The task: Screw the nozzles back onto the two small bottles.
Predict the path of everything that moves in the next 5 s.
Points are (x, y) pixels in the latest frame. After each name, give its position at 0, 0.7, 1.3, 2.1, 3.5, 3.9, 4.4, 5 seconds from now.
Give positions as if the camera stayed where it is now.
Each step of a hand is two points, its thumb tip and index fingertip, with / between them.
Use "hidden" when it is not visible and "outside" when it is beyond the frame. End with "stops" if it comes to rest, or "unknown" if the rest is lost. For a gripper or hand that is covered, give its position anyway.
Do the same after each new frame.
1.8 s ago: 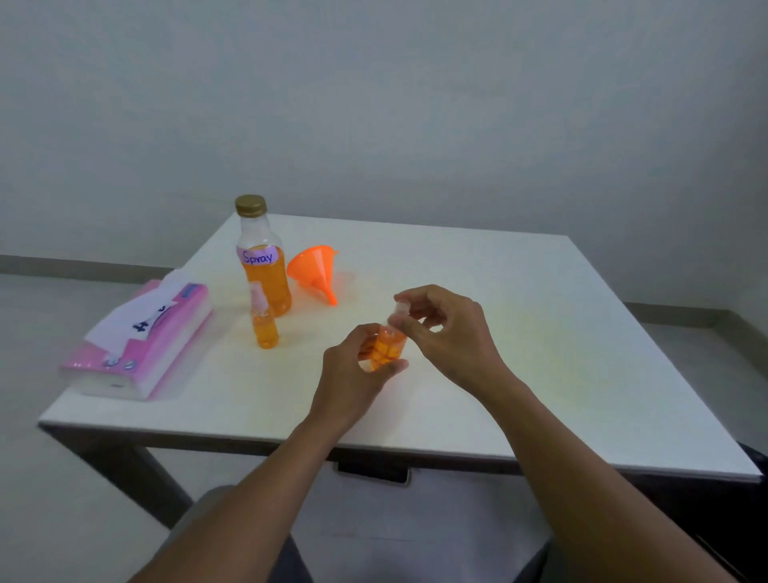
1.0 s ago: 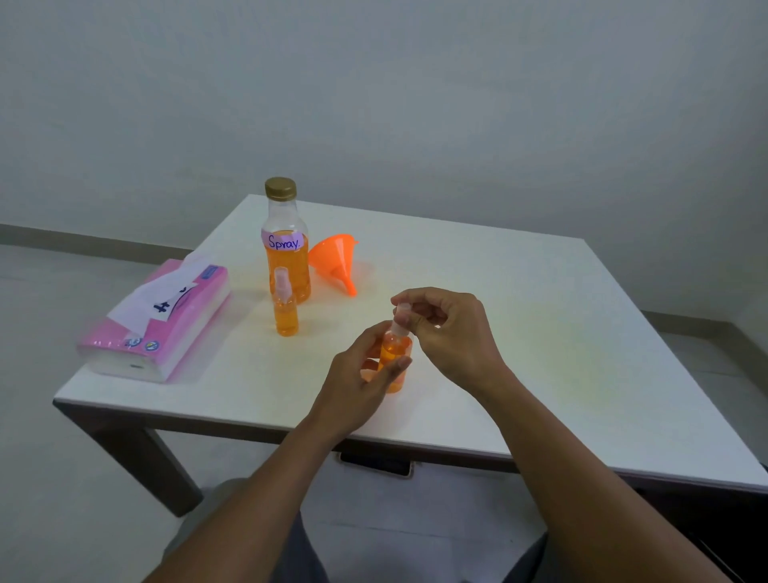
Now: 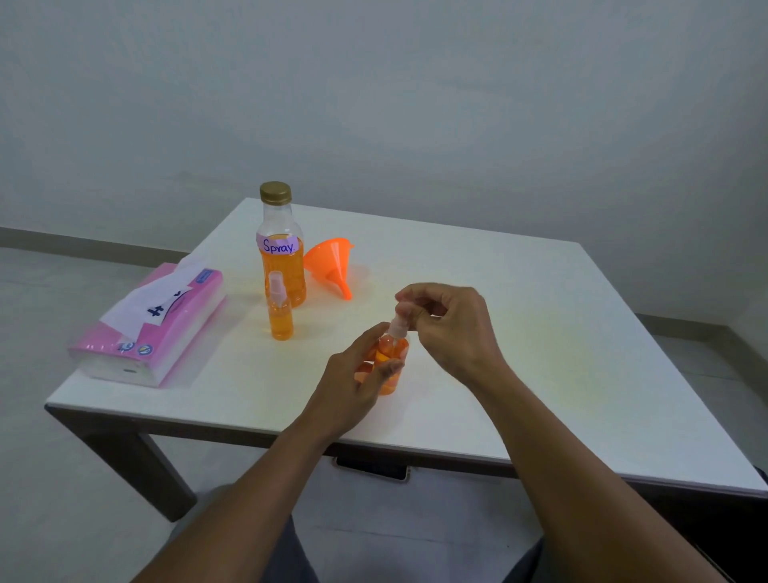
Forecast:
wider small spray bottle with white nozzle: (390, 356) (395, 354) (458, 342) (505, 322) (517, 333) (519, 337) (524, 335) (525, 337)
left hand: (399, 355)/(388, 321) (422, 361)/(389, 331) (476, 362)/(451, 325) (517, 370)/(476, 327) (431, 365)/(429, 350) stops
right hand: (411, 305)/(400, 295) (448, 371)/(456, 353) (471, 310)/(487, 283) (494, 307)/(524, 261) (509, 337)/(507, 299) (511, 341)/(513, 302) (514, 338)/(520, 300) (519, 339)/(523, 302)

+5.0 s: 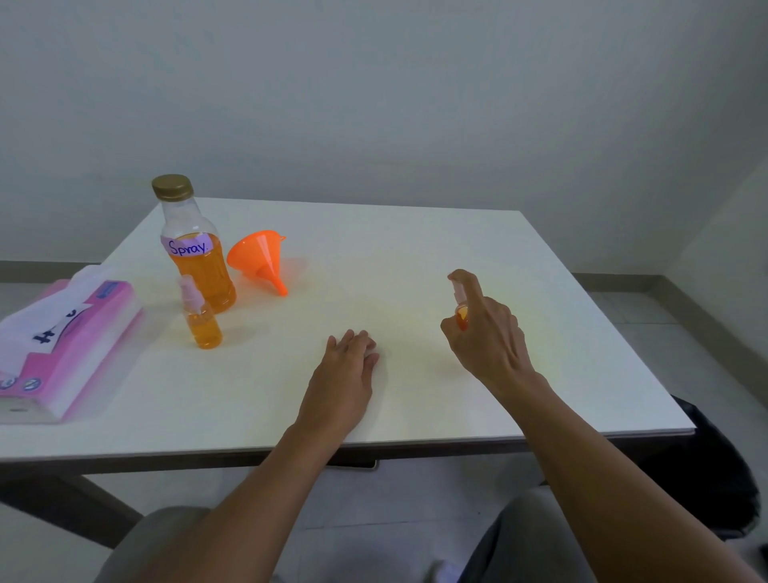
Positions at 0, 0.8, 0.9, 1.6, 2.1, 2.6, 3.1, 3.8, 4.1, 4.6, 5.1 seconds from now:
wider small spray bottle with white nozzle: (462, 313) (435, 322) (428, 326) (422, 331) (401, 327) (349, 325) (216, 346) (164, 346) stops
slim small spray bottle with pink nozzle: (200, 316) (200, 316) (200, 316) (200, 316) (200, 316) (200, 316) (200, 316) (202, 314) (278, 296) (371, 314) (379, 338)
small clear nozzle cap: hidden hidden hidden (386, 302) (404, 276) (351, 268) (212, 302) (152, 302) (142, 304) stops
small clear nozzle cap: (187, 284) (187, 284) (187, 284) (187, 284) (187, 284) (187, 284) (187, 284) (191, 283) (278, 260) (384, 273) (400, 303)
left hand: (370, 353)/(369, 339) (366, 319)/(370, 307) (372, 301)/(378, 288) (391, 302)/(395, 279) (415, 365)/(398, 320) (370, 332)/(361, 321) (247, 360)/(218, 334) (192, 361)/(152, 340) (207, 361)/(145, 348) (393, 333)/(380, 303) (394, 348)/(385, 333)
right hand: (456, 316)/(456, 277) (411, 327)/(427, 294) (403, 333)/(413, 297) (396, 345)/(399, 285) (384, 313)/(405, 265) (329, 305)/(347, 257) (270, 297)/(265, 264) (193, 324)/(207, 300) (267, 303)/(282, 281) (366, 307)/(378, 285) (399, 301)/(388, 307)

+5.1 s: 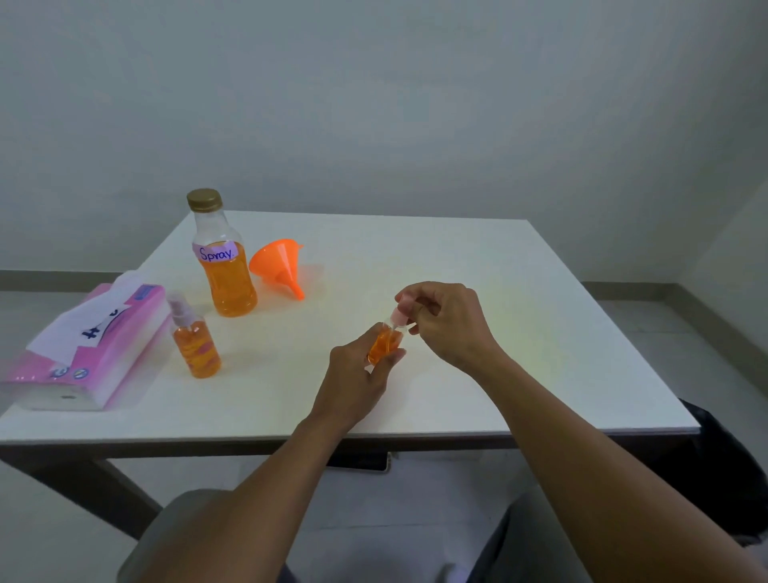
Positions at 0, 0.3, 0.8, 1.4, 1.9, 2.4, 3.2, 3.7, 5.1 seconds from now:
slim small spray bottle with pink nozzle: (389, 337) (386, 337) (386, 336) (388, 333) (387, 341) (386, 340) (436, 314) (468, 300) (473, 291)
small clear nozzle cap: (408, 303) (403, 304) (403, 302) (399, 308) (418, 235) (432, 346) (431, 352) stops
left hand: (403, 346)/(395, 333) (399, 345)/(392, 332) (399, 346)/(393, 327) (394, 314)/(405, 329) (389, 317)/(401, 331) (391, 317)/(385, 319) (371, 316)/(376, 327) (374, 334)/(377, 334) (381, 352)/(376, 329)
right hand: (408, 302)/(398, 307) (409, 302)/(398, 308) (407, 300)/(394, 305) (401, 305)/(389, 309) (427, 239)/(415, 240) (430, 352)/(429, 337) (417, 314)/(445, 263) (454, 293)/(457, 258) (452, 282)/(464, 254)

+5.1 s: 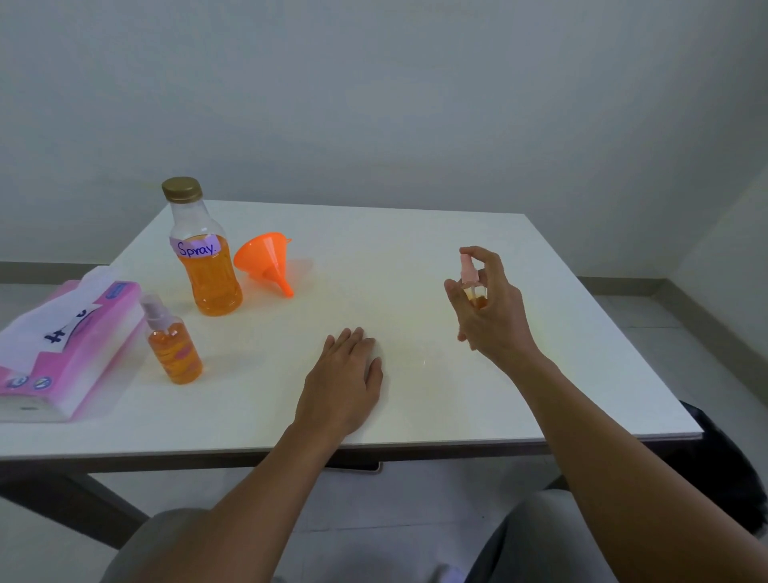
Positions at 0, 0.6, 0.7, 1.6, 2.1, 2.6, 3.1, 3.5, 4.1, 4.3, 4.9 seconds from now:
slim small spray bottle with pink nozzle: (474, 291) (474, 298) (471, 297) (475, 323) (447, 329) (437, 336) (388, 318) (366, 323) (304, 279) (221, 275) (177, 308)
small clear nozzle cap: (427, 359) (427, 359) (427, 359) (413, 323) (405, 299) (412, 309) (398, 279) (387, 287) (326, 236) (252, 238) (192, 276)
left hand: (375, 354)/(370, 329) (375, 354)/(372, 331) (374, 354)/(371, 330) (437, 346)/(433, 333) (399, 295)/(404, 292) (412, 300)/(384, 276) (403, 349)/(394, 327) (380, 346)/(379, 325) (316, 364)/(302, 323) (291, 374)/(287, 346) (290, 380)/(285, 361)
right hand: (452, 281)/(465, 252) (466, 291)/(463, 275) (463, 292)/(462, 273) (454, 318)/(470, 301) (424, 339)/(426, 303) (413, 343)/(412, 289) (381, 310)/(402, 266) (364, 313)/(387, 272) (313, 275)/(334, 221) (239, 273)/(249, 222) (194, 313)/(192, 265)

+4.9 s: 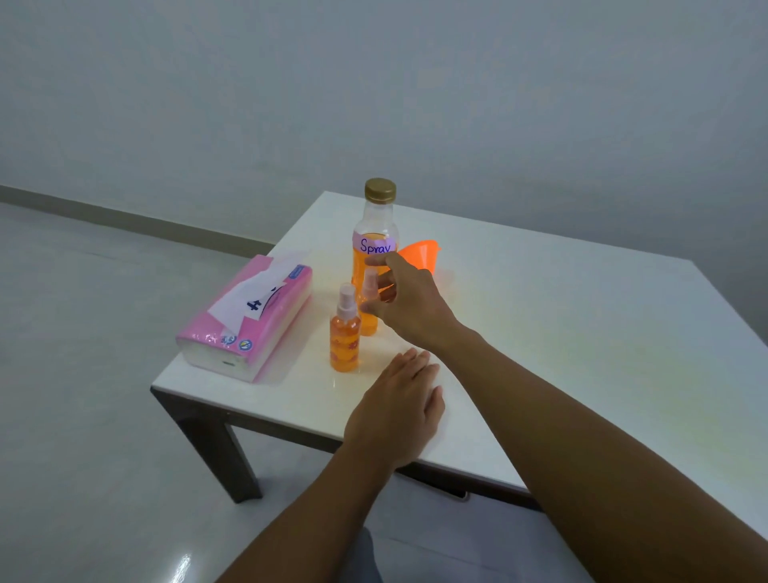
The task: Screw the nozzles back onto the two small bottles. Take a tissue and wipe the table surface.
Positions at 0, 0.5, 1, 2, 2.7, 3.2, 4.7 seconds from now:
white tissue sheet: (248, 295) (248, 295) (248, 295) (236, 286) (278, 170) (564, 259) (579, 353)
left hand: (443, 394)/(434, 372) (435, 382)/(436, 356) (441, 375)/(444, 352) (210, 280)/(206, 284) (226, 92)/(232, 97) (536, 208)/(537, 212) (454, 366)/(453, 347)
right hand: (362, 307)/(368, 262) (428, 309)/(428, 290) (519, 390)/(501, 363) (283, 276)/(274, 261) (344, 116)/(338, 119) (650, 224)/(647, 204) (549, 344)/(542, 317)

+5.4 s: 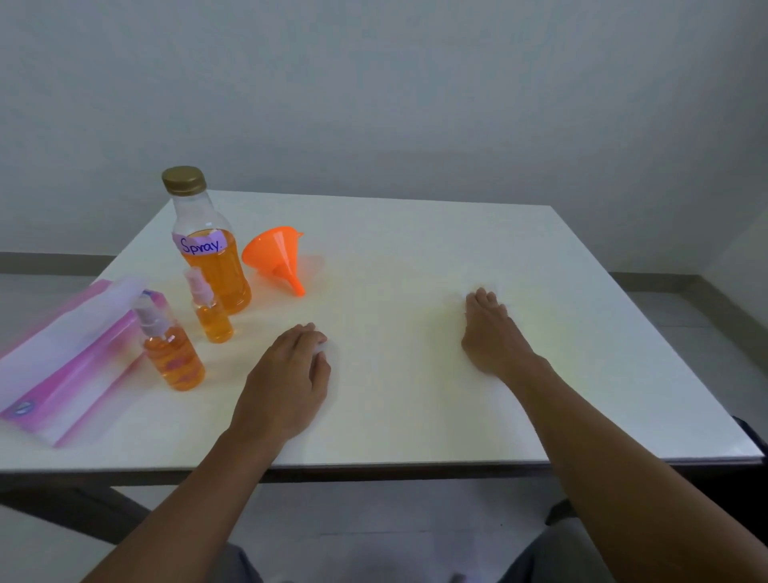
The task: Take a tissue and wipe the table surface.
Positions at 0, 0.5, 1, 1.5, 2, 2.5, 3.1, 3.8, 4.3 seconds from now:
white tissue sheet: (478, 301) (425, 325) (459, 287) (420, 315) (350, 300) (476, 304) (402, 330) (361, 305) (454, 360)
left hand: (320, 358)/(320, 339) (319, 359)/(319, 340) (323, 358)/(320, 339) (315, 365)/(314, 338) (307, 365)/(308, 335) (310, 366)/(309, 337) (308, 367)/(307, 340) (307, 366)/(306, 341) (327, 370)/(322, 337)
right hand: (484, 324)/(474, 303) (464, 359)/(429, 313) (463, 307)/(462, 284) (460, 342)/(421, 307) (379, 330)/(348, 297) (486, 324)/(471, 315) (447, 361)/(403, 329) (395, 329)/(357, 299) (478, 362)/(452, 351)

